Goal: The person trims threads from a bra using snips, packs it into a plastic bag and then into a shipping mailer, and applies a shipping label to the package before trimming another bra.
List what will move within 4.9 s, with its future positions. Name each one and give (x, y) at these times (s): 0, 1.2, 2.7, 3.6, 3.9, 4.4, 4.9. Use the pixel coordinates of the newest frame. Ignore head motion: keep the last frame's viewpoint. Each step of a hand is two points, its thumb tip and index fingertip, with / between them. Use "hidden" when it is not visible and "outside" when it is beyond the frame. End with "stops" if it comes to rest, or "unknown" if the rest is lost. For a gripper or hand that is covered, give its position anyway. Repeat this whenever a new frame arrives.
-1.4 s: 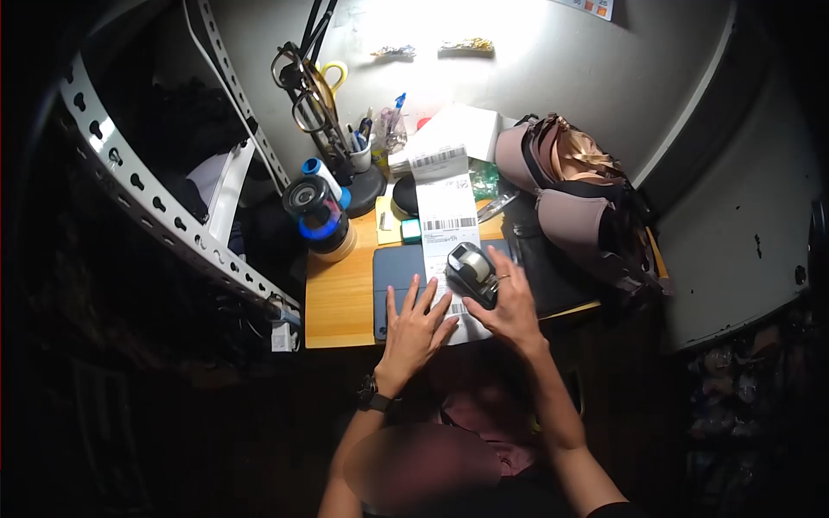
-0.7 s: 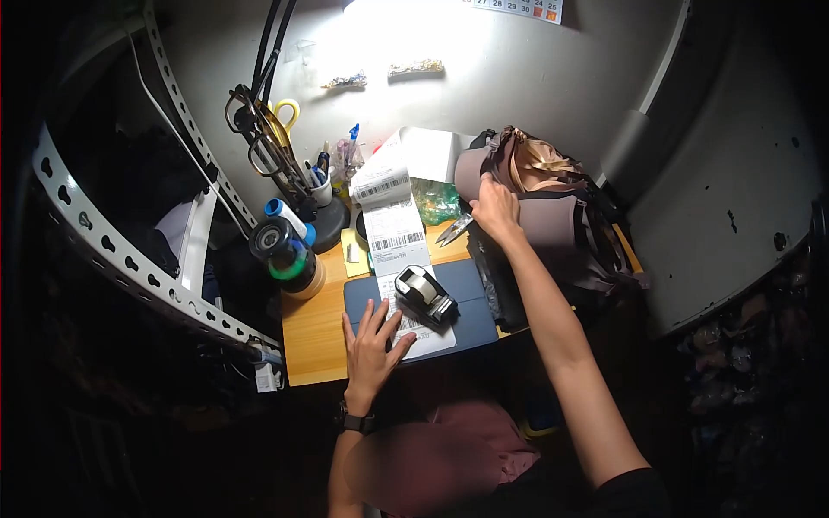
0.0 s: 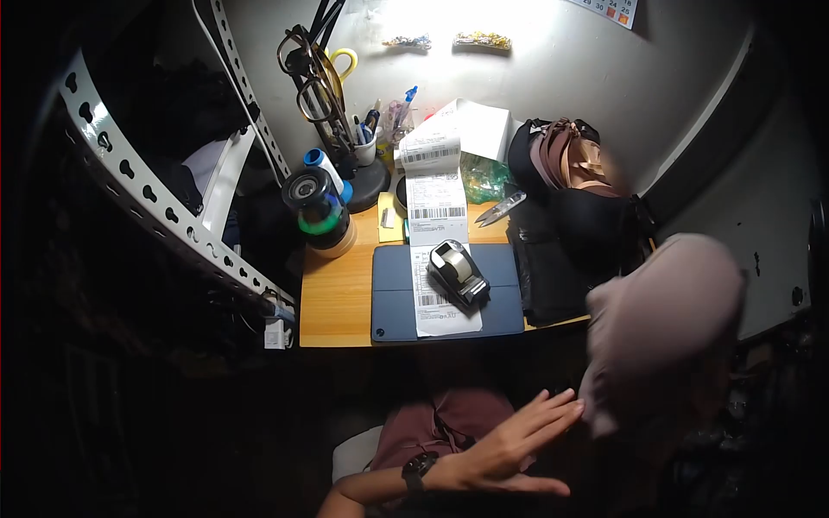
mauve padded bra: (661, 330) (435, 382) (489, 391) (409, 431) (417, 430) (421, 426) (425, 428)
small metal thread snips: (500, 210) (478, 402) (611, 382) (425, 396) (420, 400) stops
left hand: (563, 485)/(582, 408) (449, 413)/(452, 388) (331, 395)/(340, 368) (384, 406)/(388, 397) (394, 408)/(398, 400) (410, 414)/(412, 405) (415, 416)/(415, 403)
right hand: (699, 325)/(684, 331) (495, 417)/(491, 390) (587, 398)/(583, 389) (425, 416)/(425, 385) (433, 409)/(425, 389) (429, 408)/(418, 390) (434, 410)/(425, 392)

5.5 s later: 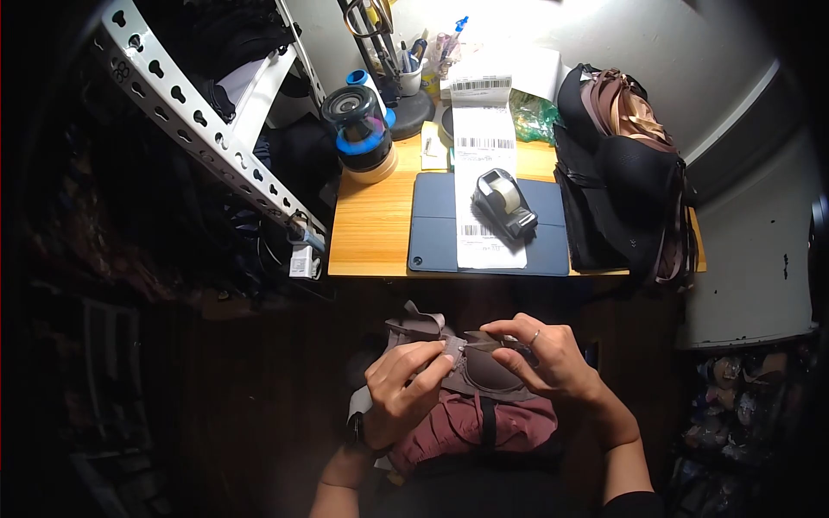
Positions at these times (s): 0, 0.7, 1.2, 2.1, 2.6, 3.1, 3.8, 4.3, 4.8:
mauve padded bra: (469, 364) (467, 365) (468, 364) (475, 362) (474, 365) (482, 357) (481, 357) (518, 364) (534, 354)
small metal thread snips: (487, 342) (481, 343) (475, 338) (489, 333) (483, 338) (525, 310) (560, 328) (593, 384) (573, 365)
left hand: (434, 361)/(447, 356) (456, 349)/(459, 328) (459, 351)/(460, 339) (466, 351)/(469, 324) (449, 345)/(460, 313) (460, 338)/(463, 312) (352, 324)/(344, 312) (522, 337)/(524, 343) (538, 353)/(540, 342)
right hand: (492, 353)/(490, 328) (487, 357)/(490, 326) (482, 350)/(484, 320) (494, 347)/(499, 319) (490, 354)/(492, 329) (527, 330)/(529, 304) (542, 340)/(543, 345) (589, 398)/(575, 392) (559, 365)/(565, 346)

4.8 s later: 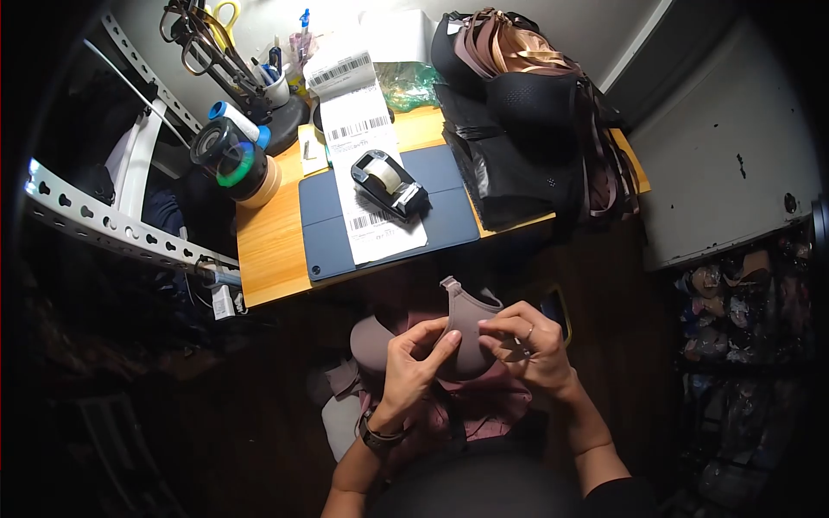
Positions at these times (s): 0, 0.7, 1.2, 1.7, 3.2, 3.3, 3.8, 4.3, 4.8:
mauve padded bra: (453, 337) (443, 344) (480, 340) (446, 327) stops
small metal thread snips: (501, 338) (527, 324) hidden hidden (528, 326) (527, 321) (502, 314) (500, 319) (515, 327)
left hand: (457, 335)/(460, 321) (480, 347)/(475, 332) (476, 282)/(463, 264) (400, 268)/(396, 251) (462, 350)/(460, 333) (457, 341)/(459, 334) (462, 343)/(466, 317) (464, 346)/(473, 312) (469, 348)/(474, 311)
right hand: (486, 342)/(484, 320) (513, 332)/(501, 327) (569, 356)/(570, 334) (496, 318)/(514, 273) (494, 334)/(483, 337) (496, 324)/(481, 329) (490, 329)/(500, 291) (492, 334)/(504, 302) (497, 350)/(508, 310)

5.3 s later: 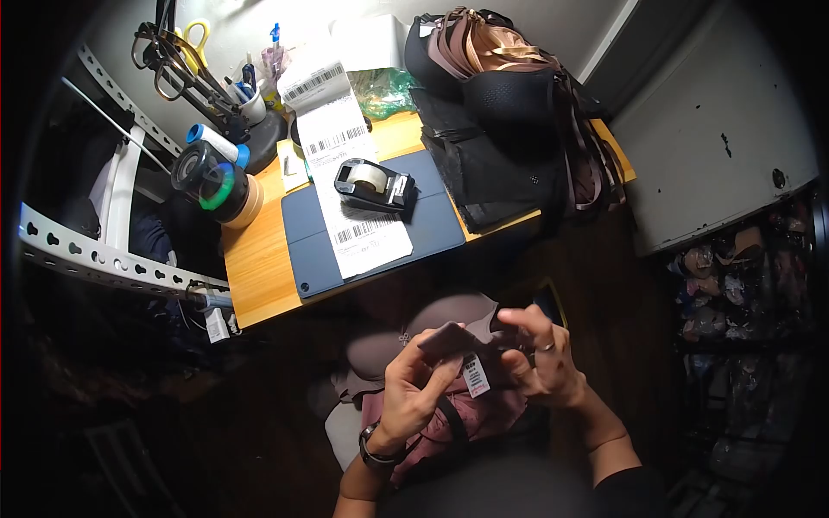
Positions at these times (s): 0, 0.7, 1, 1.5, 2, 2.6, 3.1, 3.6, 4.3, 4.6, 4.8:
mauve padded bra: (430, 333) (438, 331) (431, 333) (429, 335) (424, 337) (426, 338) (423, 338) (419, 339) (407, 344) (419, 338) (417, 338)
small metal thread snips: (506, 332) (508, 365) (508, 387) (522, 353) (480, 351) (490, 354) (486, 353) (489, 356) (528, 337) (516, 317) (520, 314)
left hand: (457, 362)/(456, 328) (455, 357)/(453, 337) (462, 361)/(456, 341) (460, 358)/(451, 344) (460, 369)/(455, 354) (453, 377)/(464, 368) (456, 375)/(461, 366) (456, 372)/(461, 363) (459, 357)/(459, 347) (442, 347)/(450, 342) (441, 351)/(447, 347)
right hand: (491, 358)/(506, 310) (488, 380)/(481, 349) (490, 362)/(482, 345) (493, 374)/(509, 331) (483, 360)/(486, 334) (491, 370)/(494, 340) (487, 371)/(489, 343) (486, 367)/(492, 342) (488, 342)/(484, 330) (482, 335)/(466, 314) (486, 333)/(471, 310)

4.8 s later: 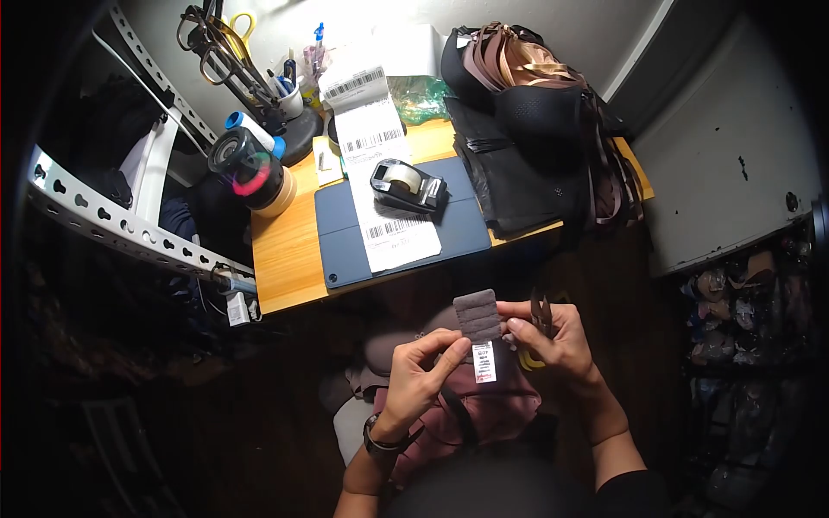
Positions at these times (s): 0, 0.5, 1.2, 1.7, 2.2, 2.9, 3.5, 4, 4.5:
mauve padded bra: (443, 330) (442, 341) (442, 337) (441, 333) (438, 384) (448, 372) (453, 375) (449, 382) (445, 385)
small metal thread snips: (541, 313) (516, 313) (527, 315) (719, 299) (638, 269) (629, 275) (626, 258) (498, 348) (486, 359)
left hand: (465, 345)/(470, 342) (466, 343)/(457, 311) (472, 353)/(469, 314) (329, 372)/(330, 347) (276, 406)/(268, 407) (452, 428)/(467, 412) (521, 445)/(553, 422) (464, 353)/(465, 334) (454, 352)/(456, 348)
right hand: (509, 329)/(496, 307) (494, 331)/(514, 283) (503, 321)/(508, 293) (726, 285)/(728, 269) (625, 260)/(629, 273) (613, 264)/(615, 277) (604, 243)/(606, 243) (484, 354)/(484, 345) (483, 361)/(478, 351)

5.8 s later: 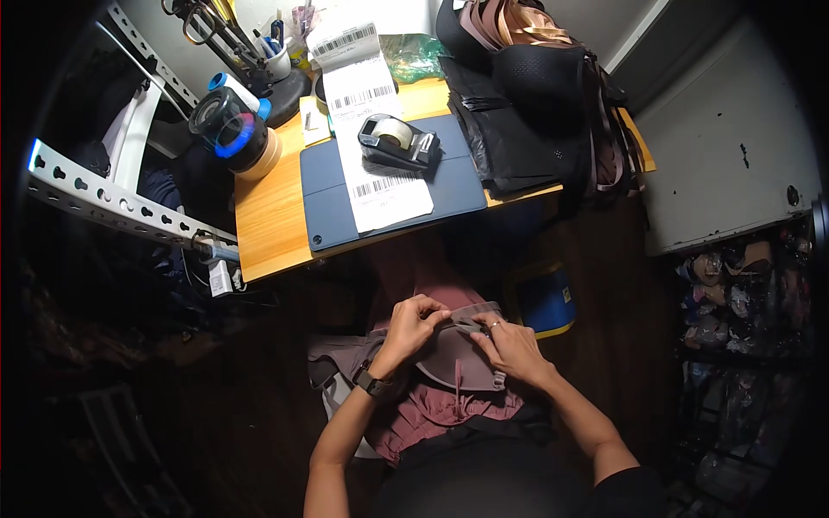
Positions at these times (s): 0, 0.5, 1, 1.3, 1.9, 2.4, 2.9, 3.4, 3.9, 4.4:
mauve padded bra: (438, 354) (434, 353) (413, 362) (414, 360) (414, 357) (420, 355) (486, 340) (458, 293) stops
small metal thread snips: (469, 329) (463, 329) (453, 322) (510, 302) (577, 263) (596, 259) (619, 251) (492, 302) (503, 311) (506, 306)
left hand: (447, 314)/(444, 310) (447, 314)/(444, 312) (380, 308)/(376, 339) (306, 371)/(305, 371) (237, 376)/(233, 362) (251, 381)/(248, 369) (532, 295)/(530, 287) (469, 302)/(473, 287) (467, 307)/(466, 287) (466, 306)/(463, 294)
right hand: (474, 334)/(479, 317) (462, 335)/(467, 320) (465, 329)/(450, 314) (511, 311)/(507, 301) (586, 272)/(576, 261) (598, 272)/(604, 261) (620, 260)/(627, 252) (497, 318)/(509, 286) (488, 323)/(503, 288) (503, 317)/(509, 286)

